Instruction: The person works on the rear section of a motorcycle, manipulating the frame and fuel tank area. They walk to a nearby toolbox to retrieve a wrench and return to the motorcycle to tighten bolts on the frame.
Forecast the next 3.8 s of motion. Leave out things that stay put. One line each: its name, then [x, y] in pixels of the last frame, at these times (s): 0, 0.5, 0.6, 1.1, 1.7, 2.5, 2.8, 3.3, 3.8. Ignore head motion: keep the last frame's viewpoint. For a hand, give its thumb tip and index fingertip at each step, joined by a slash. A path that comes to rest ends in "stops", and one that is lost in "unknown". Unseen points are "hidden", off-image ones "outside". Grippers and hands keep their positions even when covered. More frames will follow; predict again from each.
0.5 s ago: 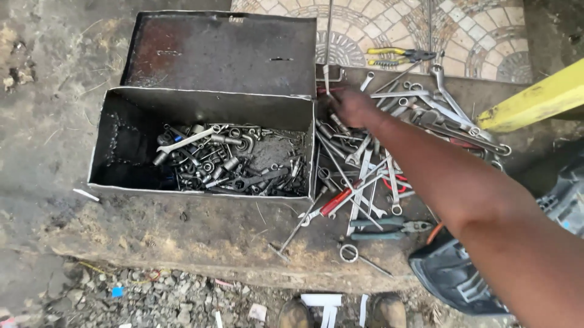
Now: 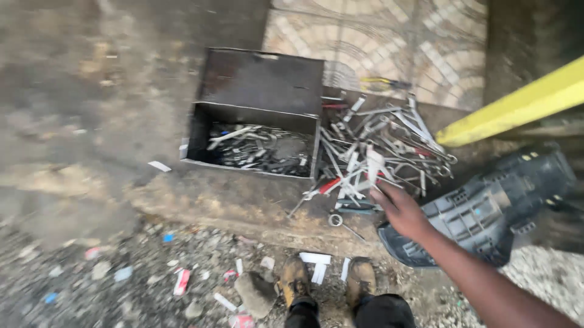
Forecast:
three-way metal socket wrench: [375, 178] outside [478, 324] outside outside outside outside outside outside
right hand: [375, 189]/[368, 198] [450, 325]/outside [476, 323]/[457, 321] outside outside outside outside outside outside

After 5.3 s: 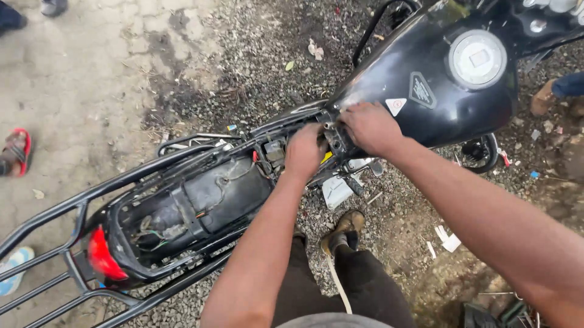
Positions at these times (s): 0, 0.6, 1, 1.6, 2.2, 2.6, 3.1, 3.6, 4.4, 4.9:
left hand: [326, 142]/[323, 134] [329, 128]/[327, 128] [330, 129]/[329, 130] [329, 131]/[328, 132] [332, 130]/[332, 129] stops
right hand: [345, 127]/[346, 125] [334, 125]/[343, 128] [333, 125]/[335, 116] [332, 124]/[340, 122] [336, 119]/[347, 131] [334, 122]/[347, 129] [340, 116]/[347, 129] [331, 117]/[340, 128] [334, 124]/[344, 125] [333, 114]/[346, 123]

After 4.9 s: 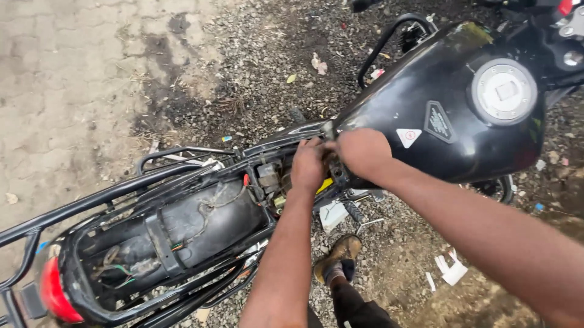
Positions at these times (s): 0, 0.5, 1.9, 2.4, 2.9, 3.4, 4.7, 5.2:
three-way metal socket wrench: [329, 142] [333, 143] [336, 146] [348, 148] [339, 149] [332, 155] [336, 150] [360, 183]
left hand: [334, 155]/[333, 152] [331, 155]/[330, 153] [338, 167]/[329, 164] [334, 154]/[333, 144] [334, 159]/[334, 142] [340, 177]/[328, 171] [338, 176]/[329, 176] [335, 173]/[333, 178]
right hand: [336, 139]/[351, 150] [332, 141]/[349, 151] [336, 153]/[347, 157] [349, 151]/[359, 158] [345, 151]/[350, 152] [331, 150]/[332, 152] [332, 153]/[345, 151] [356, 183]/[352, 178]

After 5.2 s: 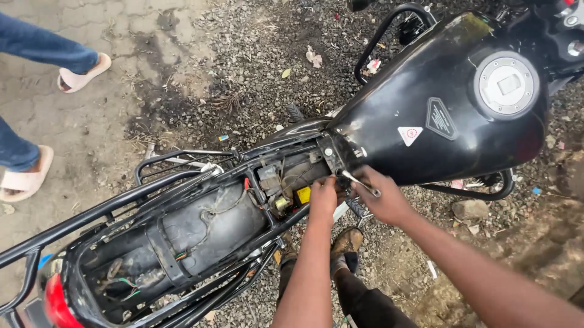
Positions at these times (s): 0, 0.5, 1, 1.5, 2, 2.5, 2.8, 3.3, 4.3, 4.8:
three-way metal socket wrench: [360, 183] [375, 201] [348, 139] [325, 146] [329, 137] [328, 146] [337, 141] [335, 146] [325, 152] [333, 134]
left hand: [333, 173]/[331, 177] [334, 178]/[335, 177] [332, 178]/[333, 178] [326, 149]/[321, 144] [330, 153]/[328, 147] [329, 152]/[325, 147] [334, 151]/[329, 150] [330, 156]/[328, 157] [327, 157]/[323, 155] [333, 151]/[330, 153]
right hand: [356, 184]/[351, 178] [369, 202]/[367, 194] [342, 155]/[343, 154] [334, 150]/[335, 151] [331, 141]/[345, 147] [338, 144]/[340, 139] [338, 139]/[352, 150] [338, 152]/[342, 147] [338, 151]/[344, 152] [331, 137]/[350, 150]

